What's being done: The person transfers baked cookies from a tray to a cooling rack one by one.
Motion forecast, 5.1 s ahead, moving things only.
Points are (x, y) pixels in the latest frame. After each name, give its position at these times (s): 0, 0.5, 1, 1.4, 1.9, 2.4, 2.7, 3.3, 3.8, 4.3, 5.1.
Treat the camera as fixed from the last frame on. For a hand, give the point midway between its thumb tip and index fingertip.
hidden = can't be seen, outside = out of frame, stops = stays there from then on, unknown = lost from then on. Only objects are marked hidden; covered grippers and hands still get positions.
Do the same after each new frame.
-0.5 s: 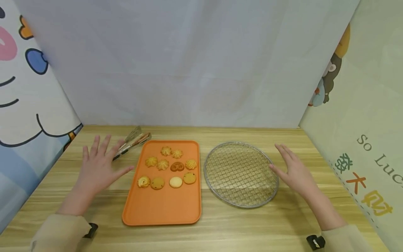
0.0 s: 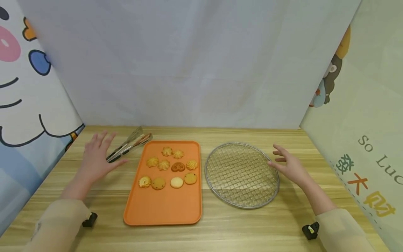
metal tongs: (130, 144) (130, 144) (130, 144) (131, 144) (130, 144) (130, 144) (130, 144) (128, 139) (125, 133) (126, 133) (127, 151)
left hand: (124, 145) (122, 146) (124, 146) (127, 148) (130, 147) (129, 147) (129, 146) (128, 141) (126, 136) (129, 135) (136, 152)
right hand: (265, 151) (263, 156) (263, 160) stops

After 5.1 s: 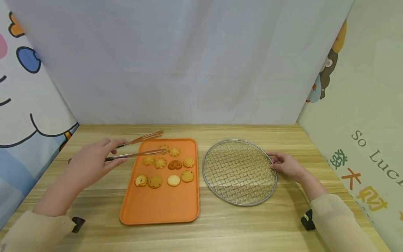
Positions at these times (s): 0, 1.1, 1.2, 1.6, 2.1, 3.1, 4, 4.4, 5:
metal tongs: (121, 150) (137, 177) (137, 177) (138, 177) (139, 177) (140, 167) (164, 152) (180, 150) (194, 146)
pale round cookie: (173, 180) (173, 180) (173, 180) (173, 180) (174, 180) (178, 170) (200, 157) (214, 155) (225, 149)
left hand: (130, 151) (145, 175) (146, 175) (147, 175) (147, 175) (148, 166) (169, 152) (184, 150) (197, 146)

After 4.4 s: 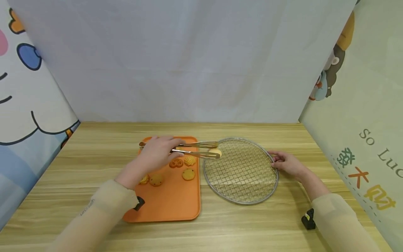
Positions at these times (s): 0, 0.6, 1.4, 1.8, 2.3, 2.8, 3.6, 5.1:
metal tongs: (181, 148) (195, 145) (209, 148) (209, 148) (207, 147) (203, 143) (191, 140) (157, 171)
pale round cookie: (215, 153) (225, 147) (234, 153) stops
left hand: (184, 149) (197, 144) (210, 147) (210, 147) (208, 146) (204, 142) (195, 139) (163, 170)

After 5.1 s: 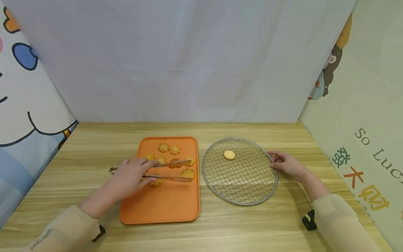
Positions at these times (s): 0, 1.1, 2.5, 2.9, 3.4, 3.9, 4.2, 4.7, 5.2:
metal tongs: (152, 171) (154, 173) (156, 168) (157, 167) (157, 162) (163, 153) (172, 150) (186, 150) (190, 151)
golden chocolate chip cookie: (188, 174) (188, 174) (188, 170) (189, 169) (190, 161) (199, 152) (206, 150) (218, 151) (220, 155)
left hand: (159, 170) (161, 171) (161, 168) (162, 168) (163, 162) (169, 154) (176, 153) (187, 152) (191, 153)

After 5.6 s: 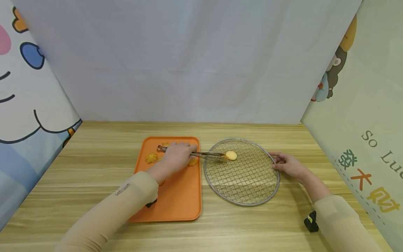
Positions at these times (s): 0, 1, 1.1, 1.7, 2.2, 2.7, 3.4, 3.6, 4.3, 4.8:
metal tongs: (193, 153) (191, 155) (190, 154) (180, 149) (164, 148) (143, 155) (122, 171) (121, 173) stops
left hand: (193, 154) (193, 155) (193, 154) (185, 149) (170, 148) (150, 154) (132, 169) (131, 172) stops

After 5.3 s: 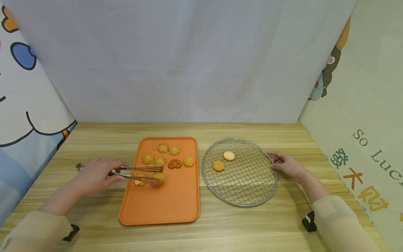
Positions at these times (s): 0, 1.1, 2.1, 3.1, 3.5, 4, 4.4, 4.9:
metal tongs: (121, 172) (138, 151) (173, 134) (205, 150) (207, 155) (207, 156) (206, 156) (202, 153)
golden chocolate chip cookie: (158, 178) (178, 157) (210, 140) (235, 158) (234, 165) (233, 168) stops
left hand: (130, 171) (145, 152) (177, 136) (205, 150) (207, 155) (208, 157) (207, 156) (203, 152)

